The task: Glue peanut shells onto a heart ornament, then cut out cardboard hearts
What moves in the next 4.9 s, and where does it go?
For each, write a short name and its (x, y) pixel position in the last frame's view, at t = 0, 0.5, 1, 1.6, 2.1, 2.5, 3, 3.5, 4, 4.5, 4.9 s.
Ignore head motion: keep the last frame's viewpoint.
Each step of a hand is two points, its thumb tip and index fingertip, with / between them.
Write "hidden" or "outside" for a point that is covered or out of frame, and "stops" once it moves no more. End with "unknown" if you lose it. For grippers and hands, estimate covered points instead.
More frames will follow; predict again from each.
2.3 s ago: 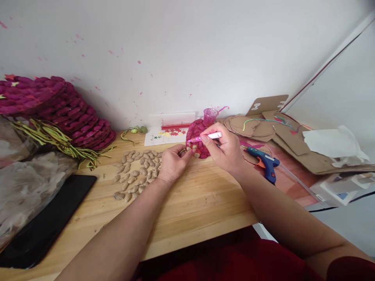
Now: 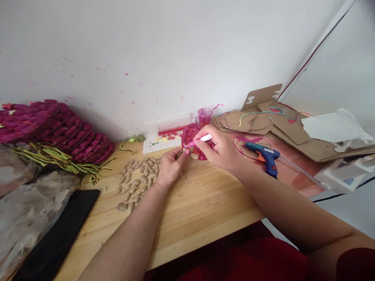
magenta peanut-shell heart ornament: (192, 139) (195, 142) (196, 142) (195, 142) (194, 141) (193, 141) (195, 139) (194, 142) (196, 143) stops

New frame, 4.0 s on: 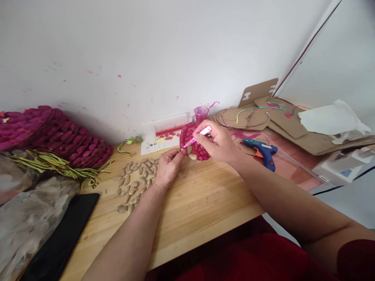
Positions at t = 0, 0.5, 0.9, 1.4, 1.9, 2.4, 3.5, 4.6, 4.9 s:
magenta peanut-shell heart ornament: (193, 142) (194, 144) (194, 144) (193, 143) (193, 141) (192, 141) (189, 136) stops

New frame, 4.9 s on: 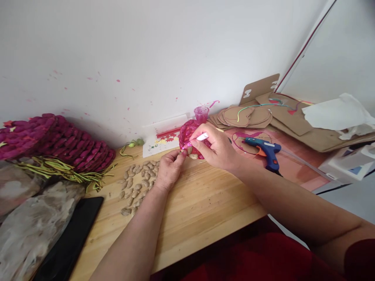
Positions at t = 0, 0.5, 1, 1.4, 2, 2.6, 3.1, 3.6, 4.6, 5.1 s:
pink and white brush pen: (195, 141) (197, 139) (213, 100) (204, 105) (206, 100) (199, 140) (201, 138) (199, 142) (198, 143) (199, 146)
left hand: (188, 150)/(191, 153) (188, 150)/(191, 153) (187, 149)/(190, 155) (188, 149)/(191, 154) (185, 148)/(185, 160) (186, 148)/(184, 161) (188, 151)/(187, 161) (188, 151)/(187, 162) (187, 150)/(190, 157) (187, 149)/(188, 159)
right hand: (191, 140)/(194, 142) (194, 136)/(196, 139) (211, 94)/(212, 100) (200, 107)/(203, 108) (202, 96)/(206, 102) (195, 137)/(198, 137) (198, 136)/(199, 138) (196, 140)/(197, 142) (196, 142)/(197, 144) (195, 145)/(197, 148)

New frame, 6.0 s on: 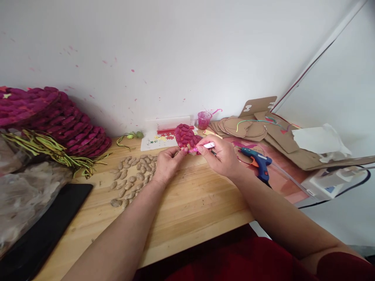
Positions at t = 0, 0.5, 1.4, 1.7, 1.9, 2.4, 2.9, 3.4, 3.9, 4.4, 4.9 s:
pink and white brush pen: (202, 148) (201, 148) (206, 143) (205, 144) (206, 144) (207, 141) (206, 146) (207, 141) (208, 142) (206, 146) (209, 143)
magenta peanut-shell heart ornament: (187, 137) (187, 138) (190, 138) (189, 137) (191, 136) (193, 138) stops
right hand: (199, 146)/(199, 149) (199, 146)/(199, 148) (203, 142)/(204, 144) (203, 141)/(204, 143) (204, 140)/(205, 142) stops

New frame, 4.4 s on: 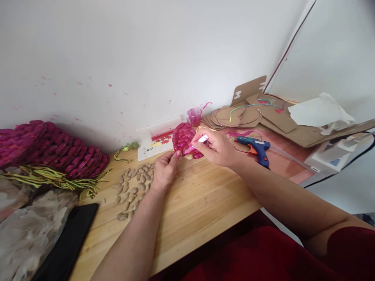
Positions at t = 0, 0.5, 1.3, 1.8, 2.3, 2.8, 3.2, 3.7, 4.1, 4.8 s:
pink and white brush pen: (196, 144) (198, 141) (197, 141) (199, 142) (206, 120) (196, 107) (196, 107) (205, 106) (200, 134) (197, 139)
left hand: (182, 151)/(185, 153) (182, 151)/(184, 154) (182, 151)/(182, 158) (181, 152)/(183, 158) (180, 151)/(182, 157) (180, 151)/(182, 158) (180, 150)/(183, 157) (179, 149)/(179, 159) (178, 149)/(175, 160) (178, 149)/(173, 160)
right hand: (193, 142)/(196, 144) (194, 139)/(197, 142) (195, 139)/(197, 141) (195, 138)/(198, 141) (203, 115)/(205, 117) (194, 110)/(196, 108) (192, 108)/(195, 109) (206, 92)/(206, 104) (197, 127)/(201, 131) (195, 134)/(196, 136)

